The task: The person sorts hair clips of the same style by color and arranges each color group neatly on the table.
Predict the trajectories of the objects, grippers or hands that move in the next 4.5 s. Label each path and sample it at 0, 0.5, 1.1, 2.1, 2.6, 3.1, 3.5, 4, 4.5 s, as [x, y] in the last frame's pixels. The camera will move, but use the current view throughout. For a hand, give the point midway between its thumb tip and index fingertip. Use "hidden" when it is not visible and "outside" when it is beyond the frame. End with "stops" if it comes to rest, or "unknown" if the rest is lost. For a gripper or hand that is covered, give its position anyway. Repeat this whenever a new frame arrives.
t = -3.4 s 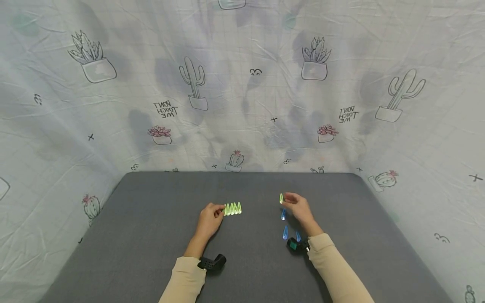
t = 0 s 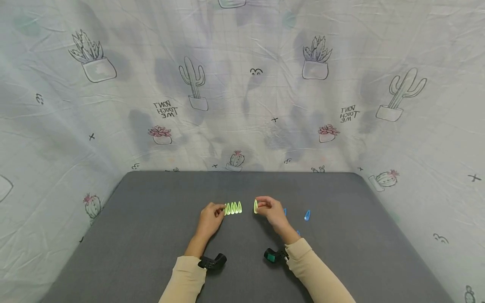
green snap hair clip: [255, 206] [247, 206] stops
left hand: [222, 211] [222, 210] [222, 211] [222, 211] [222, 209] [241, 213] [267, 221] [285, 229] [286, 231]
right hand: [254, 206] [246, 206] [242, 206] [243, 205] [247, 206] [269, 214] [288, 223] [298, 232] [298, 235]

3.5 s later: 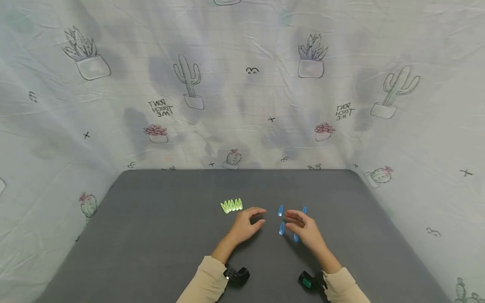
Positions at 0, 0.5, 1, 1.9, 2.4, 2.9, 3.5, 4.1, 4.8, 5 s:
blue snap hair clip: [281, 228] [281, 228] [284, 226] [282, 225] [280, 227] [259, 223] [232, 219] [229, 218] stops
left hand: [263, 218] [281, 226] [282, 228] [281, 228] [276, 226] [256, 222] [228, 218] [225, 217] [223, 215] [223, 213]
right hand: [284, 219] [294, 229] stops

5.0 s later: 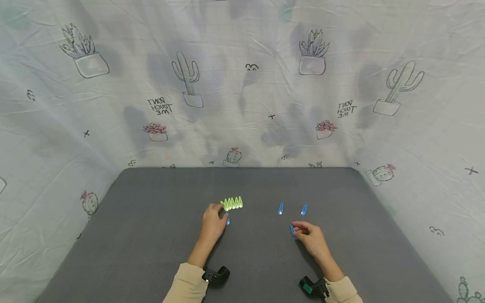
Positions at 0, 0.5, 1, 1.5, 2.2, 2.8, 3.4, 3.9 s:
blue snap hair clip: [293, 230] [292, 230] [292, 230] [292, 231] [290, 232] [256, 225] [237, 217] [230, 217]
right hand: [292, 231] [292, 231] [292, 231] [292, 231] [288, 232] [254, 224] [235, 215] [228, 214]

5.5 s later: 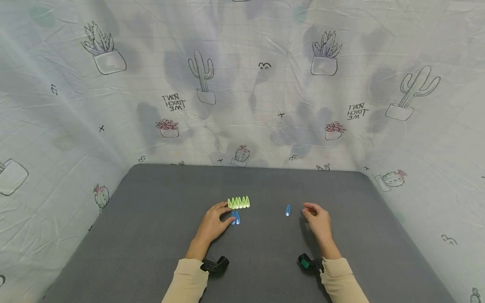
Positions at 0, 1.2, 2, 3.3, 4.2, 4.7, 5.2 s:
blue snap hair clip: hidden [311, 210] [288, 214] [241, 216] stops
right hand: [302, 209] [312, 209] [288, 213] [239, 214] [250, 208] [275, 203] [289, 206]

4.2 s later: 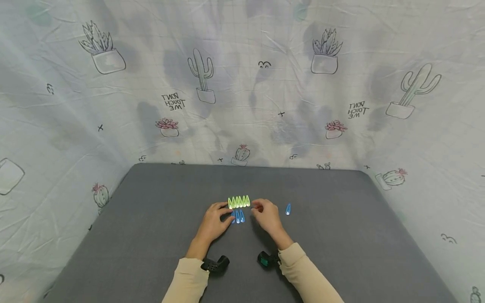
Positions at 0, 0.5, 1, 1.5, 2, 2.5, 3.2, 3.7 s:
blue snap hair clip: [288, 209] [288, 209] [288, 209] [288, 208] [287, 208] [283, 209] [263, 213] [248, 213]
right hand: [250, 208] [275, 203] [289, 206] [288, 207] [288, 208] [283, 207] [261, 212] [247, 213]

